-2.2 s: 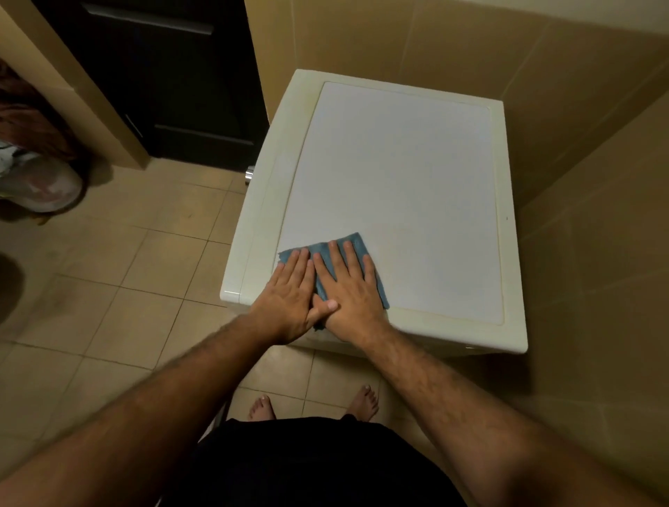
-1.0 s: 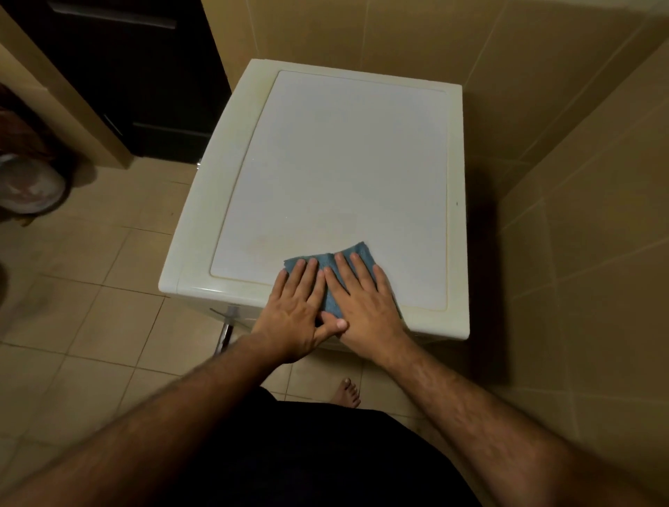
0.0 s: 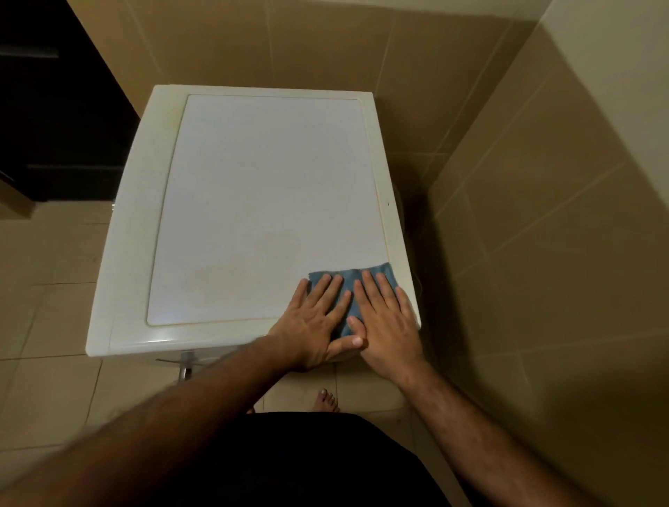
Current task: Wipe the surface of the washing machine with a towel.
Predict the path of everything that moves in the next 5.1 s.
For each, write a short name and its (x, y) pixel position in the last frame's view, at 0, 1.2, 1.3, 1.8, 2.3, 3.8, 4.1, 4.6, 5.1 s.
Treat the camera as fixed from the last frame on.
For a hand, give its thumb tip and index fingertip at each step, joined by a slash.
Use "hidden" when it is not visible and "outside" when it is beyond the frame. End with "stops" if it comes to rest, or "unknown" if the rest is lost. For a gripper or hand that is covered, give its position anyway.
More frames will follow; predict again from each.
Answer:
blue cloth towel: (355, 298) (360, 269) (366, 280) (347, 266) (338, 258) (284, 272) (266, 256) (246, 246) (232, 248)
left hand: (361, 337)/(351, 284) (359, 269)/(348, 261) (352, 268)/(341, 259) (326, 279)/(314, 263) (289, 276)/(278, 256) (240, 250)/(242, 234) (238, 246)/(241, 233) (188, 241)/(198, 231) (153, 248)/(161, 231)
right hand: (350, 314)/(359, 278) (333, 282)/(351, 241) (331, 295)/(344, 255) (316, 279)/(343, 236) (310, 264)/(339, 228) (254, 289)/(286, 236) (230, 268)/(243, 223) (204, 250)/(236, 217) (192, 250)/(225, 214)

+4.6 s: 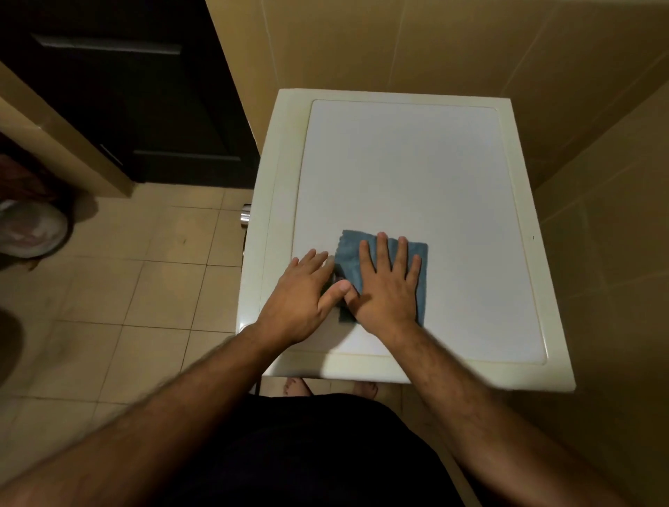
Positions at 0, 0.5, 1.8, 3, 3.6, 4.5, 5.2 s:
blue cloth towel: (382, 276) (366, 276) (325, 271) (371, 279) (398, 258) (457, 265) (528, 287)
left hand: (348, 279)/(338, 258) (311, 282)/(302, 255) (313, 281)/(304, 245) (378, 273)/(354, 241) (414, 266)/(383, 233) (475, 279)/(437, 245) (530, 300)/(489, 258)
right hand: (342, 278)/(368, 241) (328, 275)/(358, 237) (282, 290)/(300, 234) (332, 299)/(346, 244) (360, 274)/(371, 224) (418, 278)/(436, 231) (502, 285)/(515, 255)

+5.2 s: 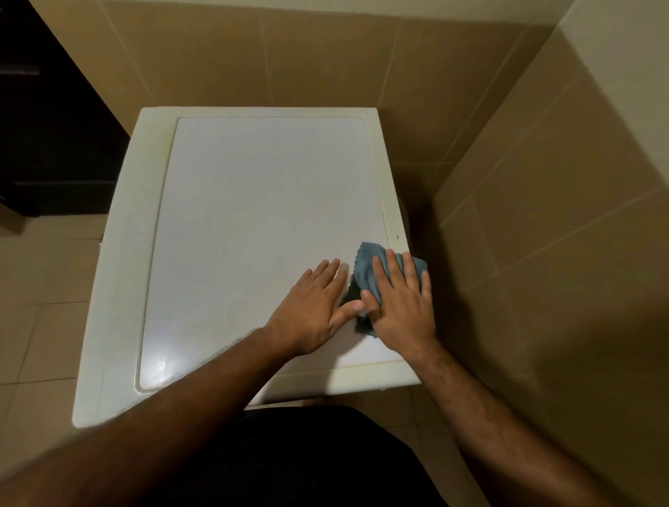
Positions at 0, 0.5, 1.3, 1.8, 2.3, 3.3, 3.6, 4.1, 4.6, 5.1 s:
blue cloth towel: (389, 286) (383, 237) (320, 300) (315, 261) (284, 279) (327, 250) (367, 251) (378, 222) (382, 226) (373, 226)
left hand: (362, 302)/(345, 264) (358, 297)/(339, 259) (251, 228)/(275, 232) (276, 251)/(302, 261) (269, 248)/(294, 259) (268, 243)/(278, 253) (279, 249)/(289, 258) (288, 246)/(299, 258) (284, 230)/(311, 254) (271, 221)/(304, 242)
right hand: (363, 288)/(378, 257) (378, 235)/(390, 218) (305, 293)/(299, 279) (345, 221)/(299, 232) (294, 265)/(291, 242) (306, 242)/(350, 212) (351, 248)/(356, 203) (354, 216)/(367, 195) (364, 225)/(376, 200) (343, 229)/(360, 202)

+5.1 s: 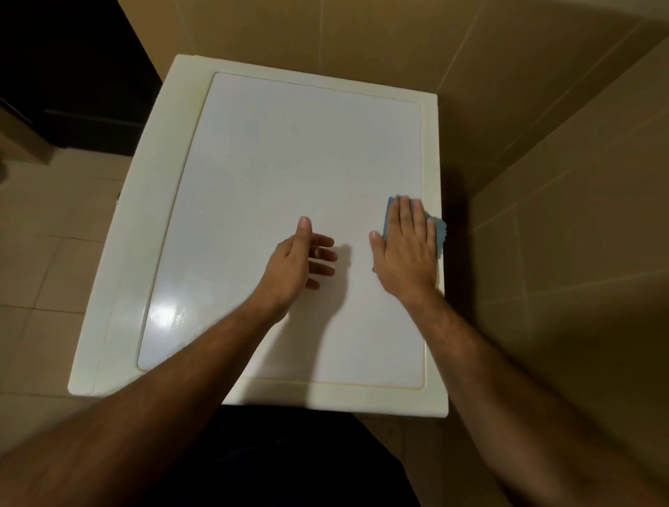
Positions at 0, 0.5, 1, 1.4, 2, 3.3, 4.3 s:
blue cloth towel: (410, 234) (412, 230) (429, 273) (431, 215) (426, 182) (421, 110) (417, 130)
left hand: (302, 216)/(333, 243) (278, 230)/(318, 258) (331, 216)/(364, 252) (351, 211)/(379, 246) (403, 166)/(414, 175) (387, 119)/(389, 129) (356, 116)/(357, 127)
right hand: (377, 231)/(400, 203) (382, 226)/(401, 199) (412, 266)/(437, 244) (409, 210)/(435, 189) (406, 178)/(424, 152) (409, 97)/(422, 78) (392, 123)/(411, 101)

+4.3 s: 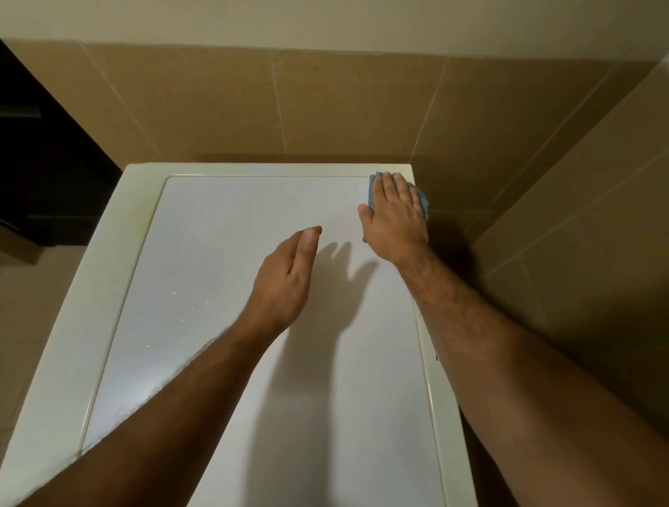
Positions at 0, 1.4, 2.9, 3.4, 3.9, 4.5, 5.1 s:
blue cloth towel: (394, 206) (386, 224) (348, 315) (342, 281) (362, 341) (257, 371) (224, 327)
left hand: (308, 227)/(321, 223) (273, 262)/(304, 255) (237, 288)/(288, 279) (149, 322)/(215, 305) (81, 349)/(163, 329) (19, 368)/(121, 341) outside/(70, 340)
right hand: (365, 204)/(382, 177) (355, 219)/(372, 192) (311, 321)/(318, 279) (305, 280)/(322, 247) (327, 343)/(343, 302) (223, 380)/(244, 334) (185, 328)/(213, 287)

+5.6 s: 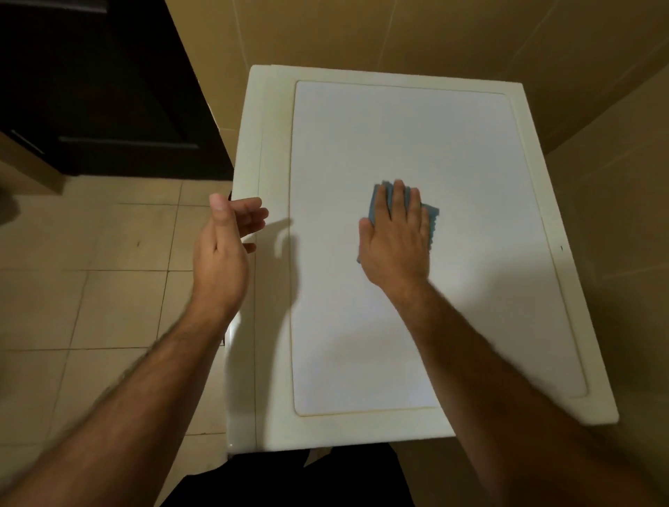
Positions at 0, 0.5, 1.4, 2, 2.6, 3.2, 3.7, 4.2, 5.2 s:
blue cloth towel: (401, 222) (321, 223) (316, 245) (357, 292) (363, 261) (324, 253) (315, 180) (320, 185) (341, 192)
left hand: (207, 197)/(258, 203) (188, 210)/(244, 211) (158, 250)/(224, 242) (287, 258)/(323, 273) (342, 252)/(335, 249) (281, 238)/(287, 239) (270, 200)/(274, 201) (293, 181)/(292, 176) (332, 185)/(332, 177)
right hand: (369, 219)/(387, 190) (287, 227)/(297, 190) (283, 251)/(283, 213) (372, 255)/(343, 250) (377, 234)/(363, 221) (297, 255)/(302, 209) (288, 172)/(298, 138) (295, 184)/(303, 141) (326, 210)/(323, 160)

